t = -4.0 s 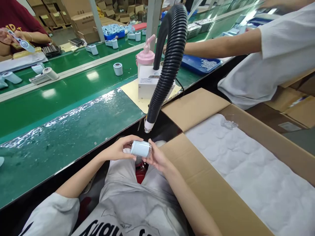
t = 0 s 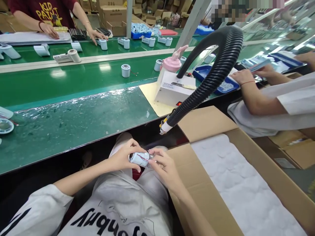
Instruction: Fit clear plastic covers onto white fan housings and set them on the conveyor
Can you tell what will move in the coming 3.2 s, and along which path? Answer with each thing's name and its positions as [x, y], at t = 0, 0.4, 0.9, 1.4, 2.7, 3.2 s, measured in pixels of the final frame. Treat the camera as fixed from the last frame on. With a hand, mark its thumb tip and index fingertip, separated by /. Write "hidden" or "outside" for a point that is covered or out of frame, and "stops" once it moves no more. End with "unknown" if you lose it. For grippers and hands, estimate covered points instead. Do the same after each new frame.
white fan housing: [140, 159] [143, 159] [144, 166] [145, 168] [156, 140] [152, 139]
clear plastic cover: [151, 157] [154, 162] [157, 169] [156, 169] [161, 146] [158, 144]
left hand: [143, 173]/[147, 153] [143, 172]/[146, 150] [142, 183]/[152, 154] [140, 184]/[152, 157] [156, 144]/[160, 128] [151, 145]/[154, 131]
right hand: [149, 159]/[149, 167] [148, 171]/[147, 160] [152, 177]/[151, 160] [155, 171]/[151, 160] [162, 135]/[152, 139] [158, 134]/[149, 139]

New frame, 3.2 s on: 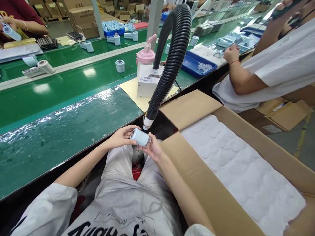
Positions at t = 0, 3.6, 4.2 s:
left hand: [138, 144]/[141, 128] [217, 170]/[214, 167] [233, 167]/[231, 164]

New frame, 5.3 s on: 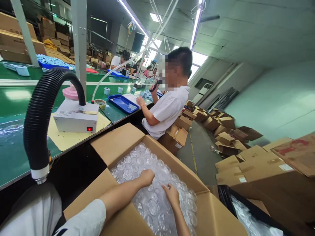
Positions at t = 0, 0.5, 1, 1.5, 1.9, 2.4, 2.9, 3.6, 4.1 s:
clear plastic film: [155, 187] [159, 186] [157, 188] [154, 190] [157, 189] [158, 183] [161, 190] [160, 188] [158, 186]
left hand: [159, 180]/[158, 176] [164, 182]/[162, 179] [160, 169]/[158, 166] [156, 182]/[156, 176] [162, 177]/[160, 174] [159, 164]/[157, 164] [155, 172]/[153, 167] [161, 167]/[158, 164] [168, 175]/[165, 176]
right hand: [162, 184]/[164, 187] [166, 180]/[166, 185] [168, 178]/[169, 181] [157, 186]/[160, 179] [159, 183]/[161, 181] [169, 178]/[169, 182] [174, 176]/[172, 177] [164, 180]/[164, 178] [160, 176]/[161, 176]

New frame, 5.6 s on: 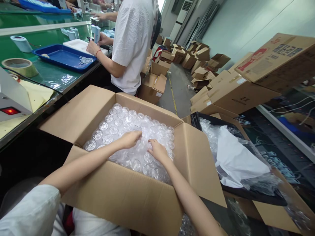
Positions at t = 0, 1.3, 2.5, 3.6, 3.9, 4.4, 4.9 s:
clear plastic film: [144, 144] [140, 146] [147, 145] [150, 152] [148, 155] [151, 151] [156, 168]
left hand: [136, 139]/[140, 140] [129, 149]/[132, 148] [141, 134]/[141, 137] unknown
right hand: [147, 149]/[146, 143] [147, 156]/[144, 158] [156, 148]/[156, 151] [165, 145]/[165, 150] [160, 154]/[161, 158] [168, 148]/[166, 151] [144, 169]/[143, 162]

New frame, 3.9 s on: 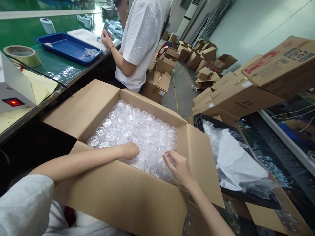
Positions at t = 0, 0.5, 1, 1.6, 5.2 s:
clear plastic film: [152, 153] [156, 150] [158, 167] [164, 168] [136, 138]
left hand: [137, 157]/[136, 155] [141, 132]/[141, 138] [131, 137]/[129, 134] [129, 130]/[127, 127] [135, 122]/[134, 122]
right hand: [164, 154]/[165, 158] [174, 148]/[170, 151] [146, 168]/[145, 160] [162, 153]/[161, 160] [145, 128]/[144, 132]

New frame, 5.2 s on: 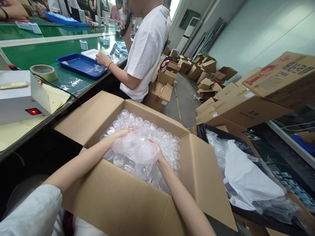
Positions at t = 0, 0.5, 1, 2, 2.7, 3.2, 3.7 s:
clear plastic film: [139, 147] [195, 170] [131, 135] [167, 151] [159, 151] [157, 148] [155, 144]
left hand: [138, 131]/[137, 131] [140, 138]/[138, 135] [135, 121]/[133, 125] [135, 148]/[135, 147] [134, 150]/[134, 149] [121, 165]/[129, 164] [129, 144]/[132, 146]
right hand: [148, 137]/[147, 141] [176, 138]/[173, 145] [144, 132]/[145, 130] [178, 127]/[178, 132] [153, 130]/[154, 130] unknown

